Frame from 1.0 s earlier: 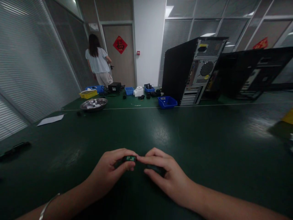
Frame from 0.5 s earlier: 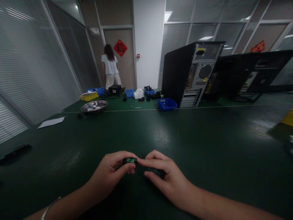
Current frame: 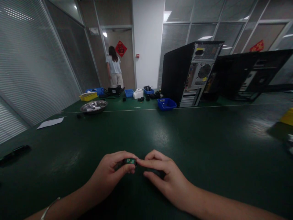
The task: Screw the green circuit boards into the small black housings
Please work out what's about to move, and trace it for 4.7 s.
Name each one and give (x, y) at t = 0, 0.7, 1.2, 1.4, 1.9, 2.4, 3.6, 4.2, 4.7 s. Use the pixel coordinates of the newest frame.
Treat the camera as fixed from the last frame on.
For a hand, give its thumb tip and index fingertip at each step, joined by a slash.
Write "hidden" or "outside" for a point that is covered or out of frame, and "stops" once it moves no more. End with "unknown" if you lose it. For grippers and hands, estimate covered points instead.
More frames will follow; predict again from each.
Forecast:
green-handled screwdriver: (155, 172) (155, 173) (155, 176) (155, 176) (154, 171) (154, 171) (155, 173) (154, 169) (155, 165)
small black housing: (130, 162) (129, 161) (130, 163) (129, 162) (129, 157) (133, 155) (133, 161) (131, 162) (129, 174)
left hand: (134, 165)/(139, 162) (134, 163)/(139, 159) (135, 167)/(139, 163) (135, 166)/(139, 163) (133, 160)/(135, 153) (135, 162)/(138, 154) (134, 156)/(139, 163) (133, 156)/(136, 165) (138, 181)/(135, 176)
right hand: (145, 173)/(133, 159) (146, 174)/(134, 161) (145, 177)/(133, 166) (146, 177)/(133, 165) (147, 173)/(135, 159) (147, 173)/(135, 159) (147, 173)/(135, 160) (148, 170)/(137, 157) (148, 167)/(139, 155)

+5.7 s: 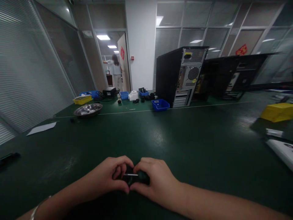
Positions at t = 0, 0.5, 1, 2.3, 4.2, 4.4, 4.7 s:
green-handled screwdriver: (141, 177) (139, 176) (144, 171) (140, 180) (144, 178) (144, 178) (148, 165)
small black housing: (128, 174) (125, 161) (130, 171) (130, 168) hidden hidden (102, 137)
small green circuit board: (128, 176) (130, 173) (132, 171) hidden hidden hidden hidden
left hand: (133, 196)/(134, 173) (127, 169)/(130, 157) (135, 184)/(136, 164) (134, 174)/(137, 168) unknown
right hand: (132, 190)/(134, 177) (132, 187)/(133, 177) (134, 179)/(133, 171) (135, 184)/(132, 175) (136, 184)/(131, 178) (136, 184)/(131, 179) (137, 170)/(134, 164)

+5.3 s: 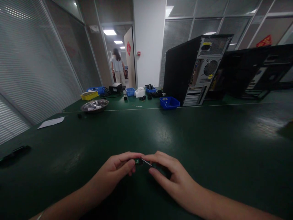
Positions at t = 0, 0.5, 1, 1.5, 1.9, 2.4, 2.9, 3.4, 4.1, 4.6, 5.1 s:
green-handled screwdriver: (157, 167) (157, 172) (156, 170) (155, 170) (154, 170) (154, 172) (154, 172) (154, 174) (154, 171) (155, 170) (157, 175)
small black housing: (137, 162) (135, 163) (133, 163) (133, 164) (133, 164) (133, 165) (132, 164) (134, 165) (134, 157) (131, 161) (133, 166)
small green circuit board: (137, 161) (134, 162) (133, 162) (132, 162) (132, 162) (131, 163) (130, 161) (130, 162) (132, 159) (130, 161) (132, 165)
left hand: (137, 160)/(144, 157) (137, 165)/(141, 160) (138, 166)/(142, 160) (138, 165)/(141, 161) (137, 165)/(141, 160) (137, 167)/(141, 163) (136, 164)/(140, 162) (136, 166)/(140, 162) (136, 164)/(141, 152) (134, 164)/(142, 159) (136, 167)/(144, 165)
right hand: (151, 171)/(140, 159) (149, 172)/(138, 159) (149, 175)/(139, 164) (150, 174)/(140, 165) (149, 173)/(140, 166) (149, 174)/(139, 167) (149, 174)/(139, 166) (149, 177)/(139, 170) (150, 175)/(138, 165) (150, 173)/(139, 163) (150, 176)/(138, 167)

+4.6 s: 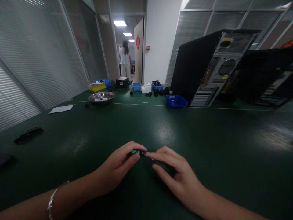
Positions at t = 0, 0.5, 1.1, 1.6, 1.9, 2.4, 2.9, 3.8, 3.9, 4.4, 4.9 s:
green-handled screwdriver: (160, 164) (162, 169) (161, 169) (160, 166) (161, 163) (160, 163) (163, 160) (166, 164) (166, 165) (164, 172) (164, 172)
small black housing: (137, 153) (138, 157) (138, 157) (134, 153) (134, 170) (136, 171) (139, 172) (143, 163) (145, 165) (146, 166) (141, 151)
small green circuit board: (136, 152) (137, 156) (139, 162) (140, 168) (141, 172) (145, 175) (148, 177) (153, 163) (152, 165) (149, 167) hidden
left hand: (139, 155)/(148, 152) (141, 158)/(149, 158) (142, 157)/(148, 158) (140, 154)/(143, 154) (146, 179)/(144, 175) (147, 181)/(146, 176) (148, 192)/(141, 169) (147, 179)/(147, 159) (149, 181)/(147, 159) (153, 180)/(149, 162) (143, 152)/(146, 144)
right hand: (155, 166)/(145, 155) (155, 169)/(143, 158) (154, 169)/(143, 158) (155, 167)/(144, 157) (156, 164)/(146, 155) (155, 163)/(146, 155) (157, 162)/(149, 153) (152, 172)/(151, 165) (151, 170)/(151, 164) (150, 176)/(147, 168) (152, 175)/(145, 156)

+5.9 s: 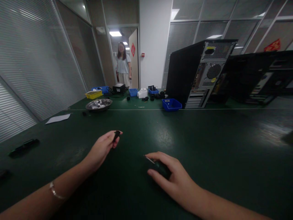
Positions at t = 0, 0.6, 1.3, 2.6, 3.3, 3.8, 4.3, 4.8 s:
green-handled screwdriver: (159, 166) (157, 171) (156, 170) (155, 172) (155, 173) (156, 170) (156, 169) (155, 175)
small black housing: (116, 136) (134, 160) (134, 161) (134, 163) (134, 162) (134, 156) (138, 154) (135, 157)
left hand: (116, 133)/(121, 133) (137, 163)/(143, 163) (138, 160)/(144, 160) (137, 161)/(143, 161) (138, 162)/(143, 160) (136, 158)/(137, 155) (135, 159)/(140, 150) (137, 158)/(144, 156)
right hand: (150, 172)/(144, 161) (151, 171)/(139, 159) (150, 172)/(139, 160) (150, 173)/(138, 161) (150, 176)/(138, 164) (152, 175)/(141, 159) (152, 174)/(141, 160) (151, 178)/(138, 165)

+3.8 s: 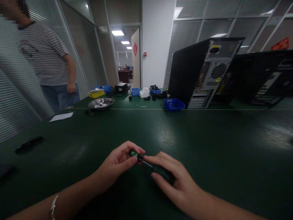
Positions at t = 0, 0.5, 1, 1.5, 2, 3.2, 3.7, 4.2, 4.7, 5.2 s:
green-handled screwdriver: (159, 170) (159, 169) (158, 175) (160, 169) (159, 172) (161, 166) (159, 169) (158, 172) (153, 177) (157, 169)
small black housing: (136, 156) (140, 154) (138, 157) (136, 158) (136, 159) (134, 160) (135, 181) (135, 182) (140, 176) (142, 169)
small green circuit board: (134, 154) (138, 155) (135, 156) hidden hidden hidden hidden (143, 179) hidden hidden
left hand: (138, 158)/(140, 154) (137, 158)/(143, 150) (140, 157)/(147, 156) (138, 158)/(145, 155) (139, 161)/(146, 157) (140, 161)/(143, 162) (144, 191)/(148, 180) (145, 210)/(139, 177) (143, 186)/(142, 177) (141, 174)/(145, 179)
right hand: (155, 175)/(144, 158) (155, 174)/(144, 159) (154, 178)/(141, 165) (154, 170)/(143, 158) (153, 173)/(142, 161) (155, 169)/(148, 166) (155, 171)/(147, 168) (152, 181)/(144, 166) (147, 186)/(145, 177) (148, 180)/(148, 173)

